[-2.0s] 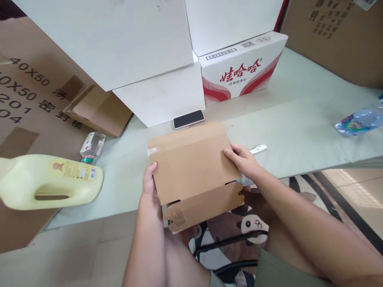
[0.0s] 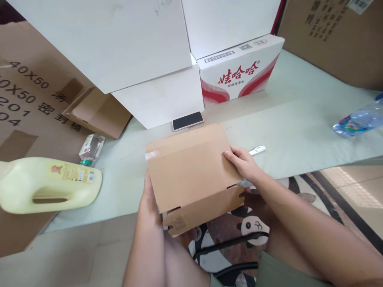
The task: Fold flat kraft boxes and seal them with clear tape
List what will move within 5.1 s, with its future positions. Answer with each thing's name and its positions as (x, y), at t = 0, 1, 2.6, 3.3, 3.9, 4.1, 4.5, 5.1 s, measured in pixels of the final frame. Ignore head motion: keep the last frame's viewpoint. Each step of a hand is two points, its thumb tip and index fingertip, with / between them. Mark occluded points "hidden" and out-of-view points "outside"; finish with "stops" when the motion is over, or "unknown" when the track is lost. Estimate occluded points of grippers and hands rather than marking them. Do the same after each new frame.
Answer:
kraft cardboard box: (194, 176) (194, 177) (193, 178) (194, 177) (196, 177) (198, 177) (201, 181) (206, 189)
left hand: (166, 166)/(172, 170) (165, 164)/(173, 170) (168, 168)/(170, 177) (171, 172)/(170, 178) (157, 164)/(170, 166) (168, 168)/(169, 164) (166, 171)/(170, 164) (174, 171)/(174, 165)
right hand: (223, 152)/(223, 159) (222, 153)/(223, 160) (222, 153)/(224, 161) (223, 153)/(225, 160) (223, 150)/(230, 158) (223, 149)/(227, 156) (228, 153)/(225, 148) (227, 154)/(231, 155)

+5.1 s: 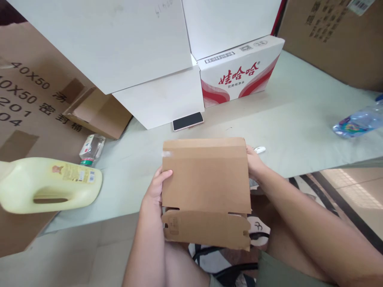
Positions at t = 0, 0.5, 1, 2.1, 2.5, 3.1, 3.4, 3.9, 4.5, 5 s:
kraft cardboard box: (206, 190) (209, 185) (176, 150) (279, 61) stops
kraft cardboard box: (100, 112) (100, 112) (100, 112) (100, 112) (100, 112) (102, 120) (108, 113) (169, 157) (181, 167) (176, 163)
left hand: (175, 171)/(174, 165) (178, 169)/(177, 163) (151, 159)/(150, 156) (152, 160)/(160, 161) (136, 170)/(145, 172) (137, 173)/(130, 187) (137, 173)/(129, 187) (85, 194)/(90, 186) (138, 162)/(146, 159) (135, 162)/(136, 156)
right hand: (228, 155)/(232, 155) (228, 146)/(233, 154) (233, 150)/(221, 148) (289, 110)/(291, 107) (206, 139)/(206, 136) (89, 138)/(82, 136) (98, 138)/(91, 137) (154, 164)/(148, 167) (206, 159)/(200, 153) (218, 154)/(213, 144)

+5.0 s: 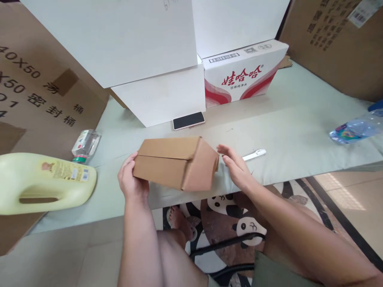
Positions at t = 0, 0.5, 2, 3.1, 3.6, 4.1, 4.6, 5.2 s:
kraft cardboard box: (175, 163) (185, 145) (197, 170) (196, 170) (194, 171) (194, 171) (184, 171) (193, 155)
white utility knife: (254, 155) (254, 155) (234, 145) (229, 185) (226, 187) (243, 196) (233, 154) (229, 159)
left hand: (134, 161)/(136, 155) (160, 157)/(177, 162) (162, 167)/(161, 156) (167, 165)/(165, 156) (165, 166)/(165, 155) (164, 167)/(164, 155) (150, 164)/(150, 155) (160, 159)/(159, 158)
right hand: (222, 155)/(215, 145) (207, 178)/(201, 152) (230, 149)/(228, 143) (207, 180)/(205, 184) (209, 181)/(207, 189) (217, 190)/(214, 196) (228, 155)/(225, 148) (214, 176)/(208, 157)

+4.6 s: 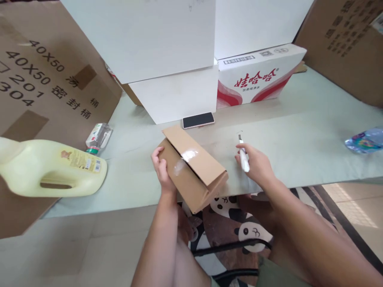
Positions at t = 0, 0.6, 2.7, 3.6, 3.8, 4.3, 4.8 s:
kraft cardboard box: (193, 168) (202, 153) (188, 156) (277, 95) (305, 76) stops
left hand: (163, 158)/(162, 149) (172, 154)/(170, 153) (157, 153)/(161, 154) (164, 161)/(159, 154) (168, 157)/(160, 146) (141, 166)/(148, 163) (104, 180)/(117, 161)
right hand: (238, 156)/(235, 148) (225, 174)/(219, 156) (242, 151)/(245, 142) unknown

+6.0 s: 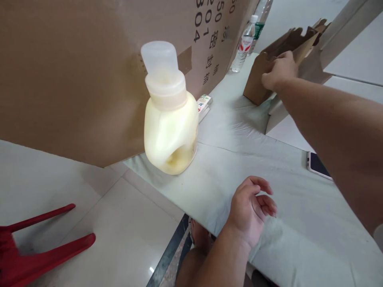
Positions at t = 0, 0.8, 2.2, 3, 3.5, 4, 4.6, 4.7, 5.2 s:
kraft cardboard box: (278, 65) outside hidden outside outside hidden outside outside outside
left hand: (262, 189)/(265, 187) (359, 261)/(329, 209) unknown
right hand: (263, 65)/(262, 77) outside unknown

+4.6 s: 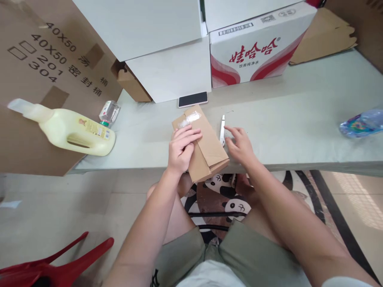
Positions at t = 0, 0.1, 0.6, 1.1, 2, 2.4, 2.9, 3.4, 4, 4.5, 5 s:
kraft cardboard box: (200, 143) (201, 144) (210, 143) (224, 151) (221, 152) (222, 150) (222, 150) (223, 147) (188, 122) (183, 137) (196, 146)
white utility knife: (222, 131) (223, 127) (243, 102) (210, 124) (217, 141) (222, 139) (225, 137) (251, 140) (239, 127) stops
left hand: (193, 141)/(205, 138) (192, 142)/(204, 138) (204, 137)/(216, 135) (212, 148)/(217, 137) (202, 152)/(206, 137) (203, 152)/(206, 136) (203, 151)/(207, 136) (202, 151)/(206, 136) (158, 143)/(166, 137) (132, 142)/(153, 138) (176, 172)/(173, 153)
right hand: (226, 138)/(222, 131) (222, 140)/(220, 134) (253, 117)/(247, 110) (232, 132)/(222, 121) (222, 139)/(216, 139) (221, 137)/(215, 138) (222, 136)/(215, 137) (245, 131)/(234, 137) (231, 134)/(231, 127) (231, 129)/(215, 141) (221, 162)/(214, 145)

